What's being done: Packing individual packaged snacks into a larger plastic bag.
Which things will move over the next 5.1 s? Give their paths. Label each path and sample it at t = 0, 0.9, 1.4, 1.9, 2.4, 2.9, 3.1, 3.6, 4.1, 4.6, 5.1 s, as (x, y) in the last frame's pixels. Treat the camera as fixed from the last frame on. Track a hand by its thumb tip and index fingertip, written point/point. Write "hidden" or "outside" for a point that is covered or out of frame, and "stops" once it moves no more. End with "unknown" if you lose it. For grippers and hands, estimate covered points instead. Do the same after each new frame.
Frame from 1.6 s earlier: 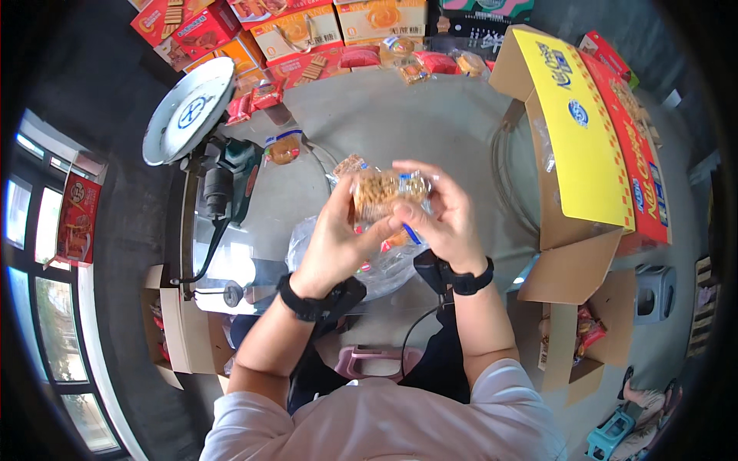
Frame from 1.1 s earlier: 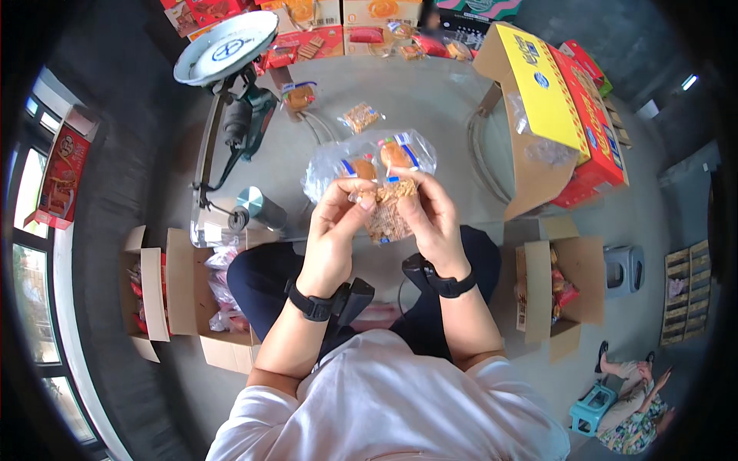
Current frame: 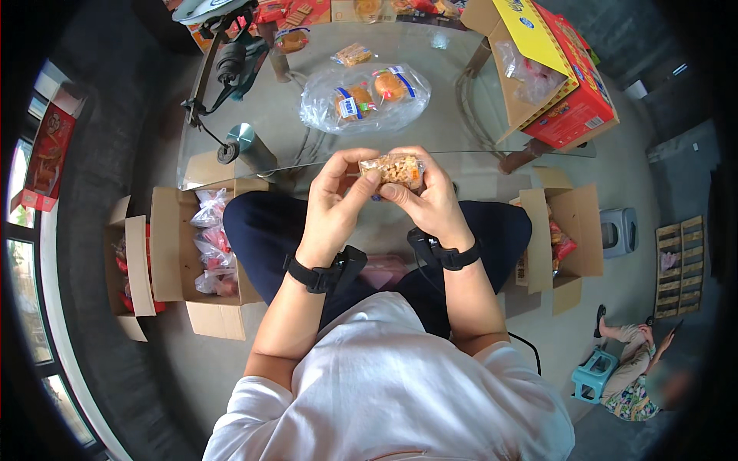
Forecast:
clear-wrapped square crispy pastry: (393, 172) (396, 165) (391, 166) (379, 156) (385, 154) (429, 135) (438, 100) (367, 86) (359, 97) (342, 101) (342, 104)
clear plastic bag with handles: (364, 98) (364, 98) (364, 98) (364, 98) (364, 98) (364, 98) (364, 98) (356, 102) (353, 101) (344, 103) (344, 106)
round bun in blue-striped wrapper: (353, 101) (353, 101) (353, 101) (353, 101) (353, 101) (353, 101) (353, 101) (318, 107) (318, 100) (301, 100) (301, 100)
left hand: (372, 172)/(375, 155) (372, 153)/(371, 155) (359, 150)/(359, 146) (344, 152)/(351, 146) (354, 157)/(361, 148) (371, 136)/(366, 124) (370, 93)/(364, 73) (349, 127)/(347, 112) (356, 124)/(357, 92) (348, 119)/(355, 96) (350, 117)/(355, 104)
right hand: (380, 188)/(388, 160) (396, 170)/(406, 135) (417, 151)/(410, 135) (420, 151)/(411, 139) (412, 157)/(411, 165) (431, 138)/(446, 120) (436, 104)/(454, 88) (370, 85)/(376, 72) (375, 98)/(379, 76) (416, 36)/(418, 24) (387, 20)/(389, 7)

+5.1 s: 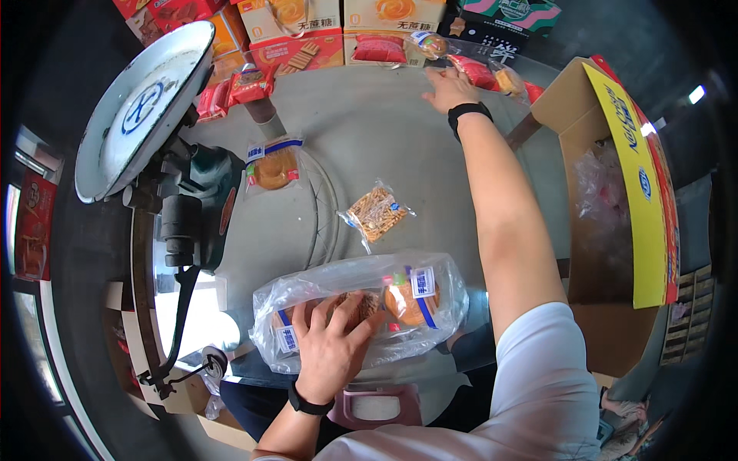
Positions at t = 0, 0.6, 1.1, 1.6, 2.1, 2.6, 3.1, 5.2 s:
clear-wrapped square crispy pastry: (439, 76) (456, 186) (479, 241) outside (384, 446) (398, 442) (401, 443) (358, 297)
left hand: (368, 330)/(377, 316) (366, 332)/(378, 315) (363, 378)/(360, 354) outside/(401, 451) (348, 449)/(355, 433) (364, 428)/(398, 415) (398, 449)/(398, 422) (378, 352)/(379, 331)
right hand: (425, 98)/(428, 73) (456, 209)/(454, 171) (469, 263)/(480, 224) outside/(415, 428) (429, 451)/(442, 425) (407, 456)/(416, 441) (430, 440)/(421, 434) (426, 310)/(415, 270)

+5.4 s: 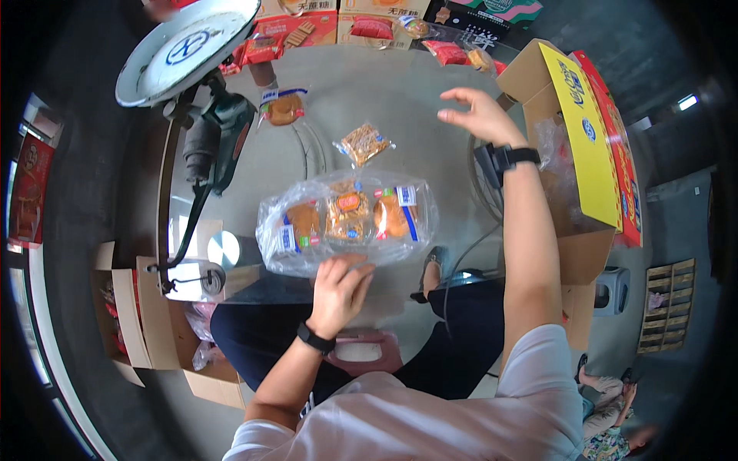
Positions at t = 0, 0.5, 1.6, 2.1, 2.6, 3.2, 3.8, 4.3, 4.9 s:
red snack packet: (446, 53) (446, 52) (454, 249) (393, 401) (387, 411) (366, 377) (376, 384) (365, 389) (377, 362)
left hand: (367, 280)/(370, 270) (348, 279)/(344, 269) (398, 301)/(370, 254) (399, 382)/(387, 352) (377, 374)/(379, 364) (342, 340)/(349, 331) (336, 334)/(341, 311) (370, 372)/(361, 334) (336, 334)/(344, 310)
right hand: (440, 118)/(443, 101) (435, 66)/(444, 45) (474, 249)/(479, 214) (410, 368)/(408, 350) (407, 380)/(417, 347) (416, 408)/(422, 391) (373, 384)/(370, 366) (408, 336)/(391, 320) (365, 367)/(377, 337)

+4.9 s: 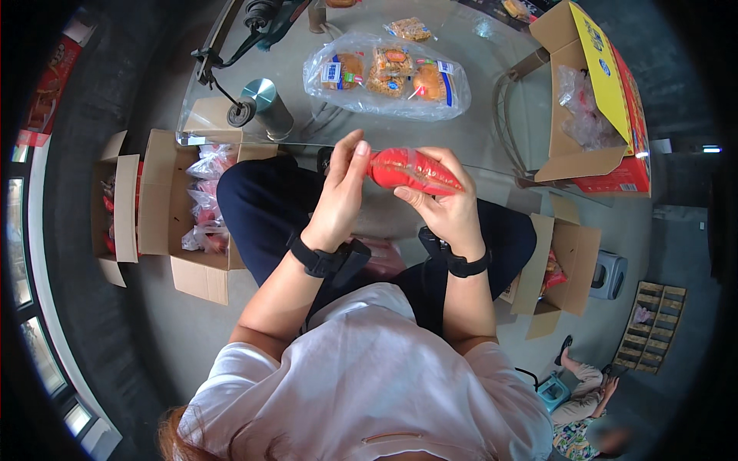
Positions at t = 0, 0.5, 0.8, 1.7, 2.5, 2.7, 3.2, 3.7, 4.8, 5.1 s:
red snack packet: (413, 173) (406, 187) (391, 183) (442, 123) (388, 60) (390, 56) (382, 71) (403, 78) (423, 115) (400, 117)
clear plastic bag with handles: (386, 77) (386, 77) (386, 77) (386, 77) (402, 75) (404, 73) (390, 84) (412, 69) (427, 99) (407, 95)
round bun in blue-striped wrapper: (343, 70) (343, 70) (343, 70) (343, 70) (343, 70) (343, 70) (337, 81) (357, 88) (365, 101) (353, 103)
round bun in blue-striped wrapper: (432, 82) (432, 82) (432, 82) (432, 82) (432, 82) (432, 82) (434, 76) (450, 110) (465, 115) (445, 116)
left hand: (368, 150)/(376, 143) (404, 181)/(397, 152) (369, 147)/(382, 149) (327, 75)/(313, 64) (341, 59)/(354, 29) (340, 68)/(352, 37) (341, 102)/(331, 70) outside (378, 57)/(369, 45) (346, 126)/(297, 28)
right hand: (393, 193)/(411, 159) (419, 172)/(410, 162) (430, 160)/(409, 155) (440, 142)/(449, 121) (398, 75)/(402, 59) (418, 85)/(436, 69) (454, 75)/(457, 78) (518, 40)/(515, 36) (510, 87)/(519, 58) (477, 129)/(529, 88)

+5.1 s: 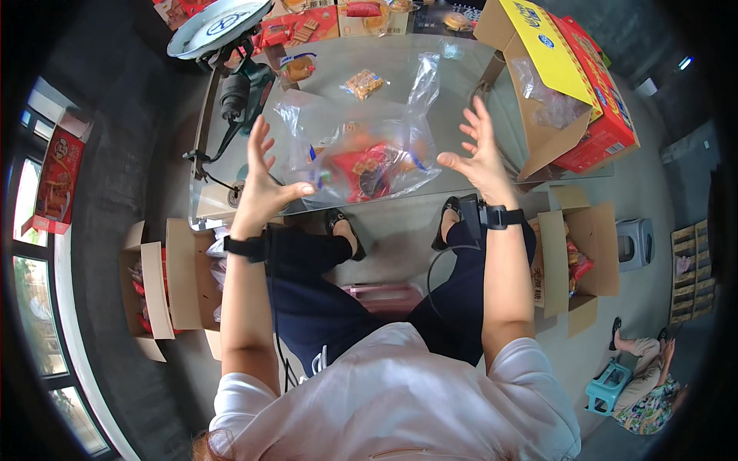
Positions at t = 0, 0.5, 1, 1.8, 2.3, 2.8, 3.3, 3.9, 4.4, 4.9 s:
red snack packet: (362, 171) (368, 171) (346, 140) (224, 11) (213, 5) stops
clear plastic bag with handles: (362, 150) (367, 151) (336, 113) (210, 6) outside stops
round bun in blue-striped wrapper: (319, 171) (302, 163) (285, 156) (188, 37) (177, 35) stops
round bun in blue-striped wrapper: (406, 156) (402, 140) (398, 122) outside outside stops
left hand: (317, 192)/(260, 118) (349, 161)/(331, 114) (300, 97)/(298, 84) (180, 5)/(184, 1) (170, 25)/(148, 9) (255, 226)/(250, 198) (371, 262)/(365, 257) (366, 275)/(357, 256) (361, 268)/(353, 246) (210, 183)/(206, 155)
right hand: (435, 157)/(476, 99) (387, 156)/(403, 112) (383, 84)/(390, 72) outside outside (318, 138)/(311, 127) (331, 229)/(325, 233) (324, 239)/(322, 237) (319, 230)/(318, 229) (310, 86)/(300, 63)

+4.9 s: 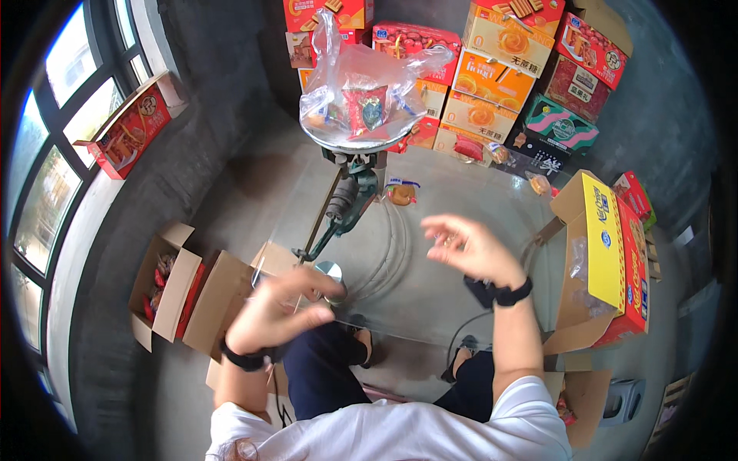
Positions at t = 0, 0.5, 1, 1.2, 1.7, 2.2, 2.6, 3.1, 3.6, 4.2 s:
red snack packet: (367, 109) (367, 109) (369, 111) (379, 93) (457, 254) (308, 318) (267, 331) (243, 338) hidden hidden
clear plastic bag with handles: (362, 95) (365, 96) (368, 98) (377, 73) (459, 214) (385, 383) (294, 388) (241, 335) (260, 338) (294, 344)
round bun in blue-striped wrapper: (323, 118) (323, 118) (330, 109) (331, 85) (402, 237) hidden hidden hidden hidden hidden
left hand: (334, 315)/(334, 287) (335, 102)/(296, 54) (350, 78)/(343, 77) (355, 43)/(351, 43) (464, 165)/(463, 148) (403, 380)/(404, 357) (314, 388)/(311, 378) (221, 329)/(216, 327) (250, 348)/(241, 339) (365, 351)/(366, 345)
right hand: (428, 255)/(424, 225) (403, 105)/(422, 73) (388, 86)/(388, 77) (402, 51)/(403, 44) (480, 164)/(482, 156) (408, 376)/(405, 361) (327, 396)/(317, 365) (330, 373)/(329, 356) (425, 336)/(429, 324) (560, 256)/(572, 257)

